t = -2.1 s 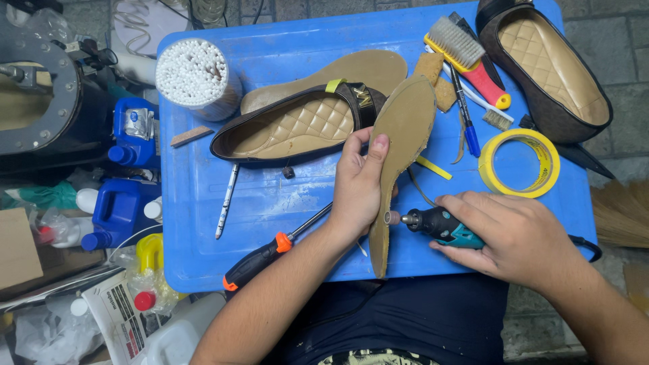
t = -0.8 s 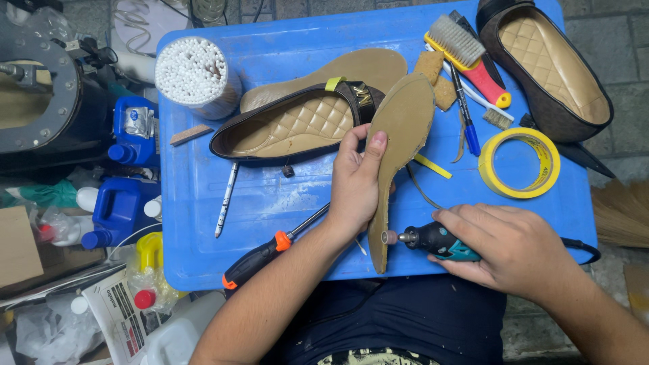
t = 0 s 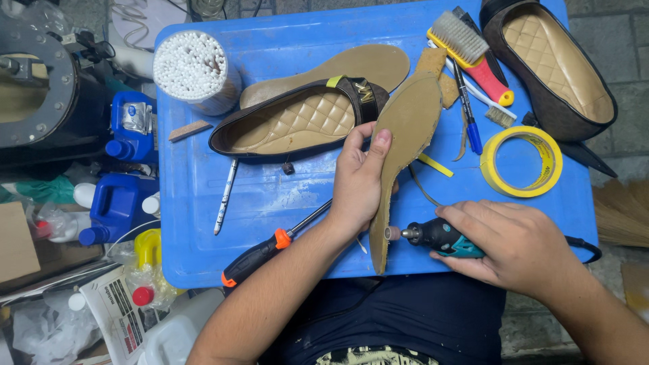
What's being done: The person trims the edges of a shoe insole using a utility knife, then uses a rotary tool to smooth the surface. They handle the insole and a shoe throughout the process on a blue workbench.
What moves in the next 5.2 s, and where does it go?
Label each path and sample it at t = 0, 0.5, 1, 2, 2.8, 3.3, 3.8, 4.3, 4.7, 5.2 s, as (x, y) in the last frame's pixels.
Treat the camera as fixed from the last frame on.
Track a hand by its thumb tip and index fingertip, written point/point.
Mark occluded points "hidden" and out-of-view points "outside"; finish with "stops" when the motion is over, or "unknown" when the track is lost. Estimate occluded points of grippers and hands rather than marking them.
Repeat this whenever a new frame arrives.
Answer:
tan rubber sole with textured underside: (401, 155) (398, 154) (411, 157) (412, 159) (401, 145) (387, 149) (338, 217) (364, 201) stops
teal and black rotary tool: (467, 242) (464, 264) (496, 220) (469, 231) (513, 225) (562, 216) (550, 194) (508, 171) (476, 176) (482, 176)
left hand: (386, 132)/(390, 129) (383, 131)/(386, 128) (395, 139)/(413, 136) (395, 141)/(408, 141) (416, 161)/(382, 100) (426, 191)/(409, 155) (343, 217)/(357, 200) (469, 327)/(431, 238) (474, 269)/(447, 225) (341, 182)/(323, 148)
right hand: (439, 258)/(443, 216) (447, 282)/(436, 235) (464, 235)/(480, 184) (441, 247)/(449, 201) (476, 241)/(502, 191) (516, 229)/(557, 174) (512, 208)/(539, 157) (510, 136)/(502, 122) (471, 142)/(468, 126) (453, 169)/(494, 124)

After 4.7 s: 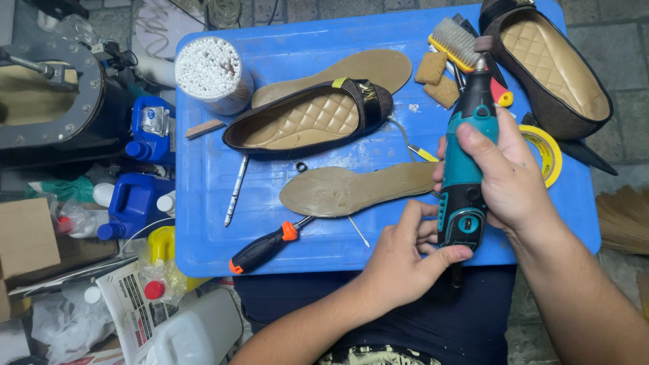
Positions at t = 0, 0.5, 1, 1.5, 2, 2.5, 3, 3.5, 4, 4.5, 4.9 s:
tan rubber sole with textured underside: (362, 189) (362, 189) (347, 183) (161, 185) (185, 221) (219, 199) (409, 136) (420, 138) (419, 141) (434, 148) (418, 171)
teal and black rotary tool: (467, 162) (476, 166) (471, 170) (469, 171) (476, 173) (492, 178) stops
brown flat shoe with yellow tape: (307, 119) (307, 119) (307, 119) (307, 119) (307, 119) (332, 47) (423, 97) (411, 127) (414, 122) (409, 135) (405, 155)
left hand: (468, 253)/(442, 213) (342, 172)/(325, 138) (370, 202)/(382, 156) (205, 182)/(124, 158) (148, 176)/(160, 131) (186, 164)/(195, 109) (447, 145)/(380, 79) (443, 145)/(396, 85) (444, 143)/(395, 83) (437, 161)/(423, 108) (432, 182)/(419, 101)
right hand: (463, 131)/(462, 118) (449, 162)/(489, 119) (443, 161)/(476, 122) (441, 167)/(472, 128) (379, 162)/(388, 105) (338, 84)/(338, 56) (463, 116)/(421, 84) (455, 137)/(415, 108) (456, 141)/(427, 100) (461, 143)/(419, 128) (466, 150)/(434, 112)

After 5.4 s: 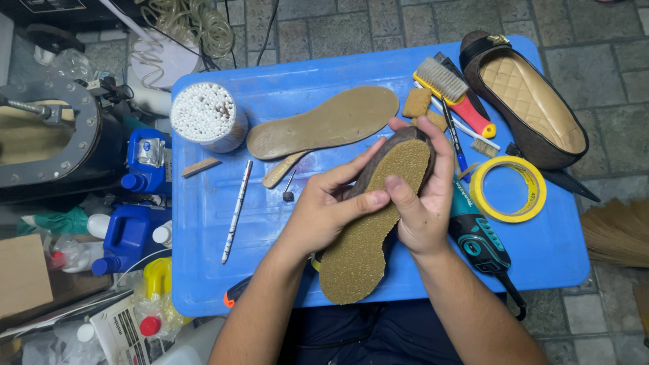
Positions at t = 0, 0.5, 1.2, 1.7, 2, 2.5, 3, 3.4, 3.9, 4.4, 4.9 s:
tan rubber sole with textured underside: (375, 219) (383, 213) (431, 199) (413, 197) (408, 197) (393, 179) (385, 180) (387, 182) (390, 187) (388, 206) (389, 211)
brown flat shoe with yellow tape: (371, 193) (378, 198) (423, 177) (404, 175) (402, 174) (393, 187) (389, 204) (390, 205) (392, 199) (387, 182) (388, 185)
left hand: (384, 200)/(384, 144) (378, 212)/(376, 162) (354, 239)/(343, 185) (348, 235)/(335, 179) (330, 219)/(325, 175) (298, 192)/(311, 167) (287, 185)/(317, 178) (289, 184)/(319, 179) (290, 192)/(310, 169) (309, 224)/(301, 185) (309, 229)/(301, 191)
right hand: (389, 182)/(422, 128) (418, 161)/(445, 121) (514, 176)/(536, 152) (502, 174)/(516, 153) (511, 174)/(513, 151) (509, 170)/(501, 123) (475, 198)/(491, 142) (464, 206)/(497, 148) (458, 211)/(501, 156) (474, 183)/(494, 159) (476, 192)/(495, 174)

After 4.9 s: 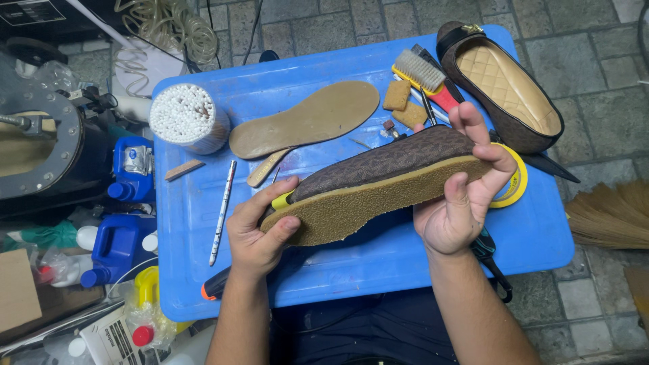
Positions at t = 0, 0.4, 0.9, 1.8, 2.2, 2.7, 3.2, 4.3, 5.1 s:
tan rubber sole with textured underside: (375, 198) (373, 193) (390, 186) (392, 193) (393, 182) (396, 173) (398, 171) (385, 183) (373, 183)
brown flat shoe with yellow tape: (373, 172) (371, 169) (384, 162) (385, 169) (387, 161) (388, 158) (392, 160) (380, 179) (377, 201)
left hand: (298, 220)/(289, 184) (292, 213)/(287, 179) (305, 210)/(304, 177) (306, 213)/(308, 176) (328, 232)/(319, 174) (301, 203)/(327, 171) (332, 237)/(306, 169) (332, 201)/(323, 174) (328, 198)/(337, 196)
right hand: (457, 174)/(474, 156) (446, 174)/(476, 127) (409, 194)/(439, 113) (413, 193)/(428, 126) (423, 173)/(423, 131) (435, 162)/(422, 131) (440, 159)/(427, 123) (385, 187)/(416, 144) (419, 176)/(430, 133)

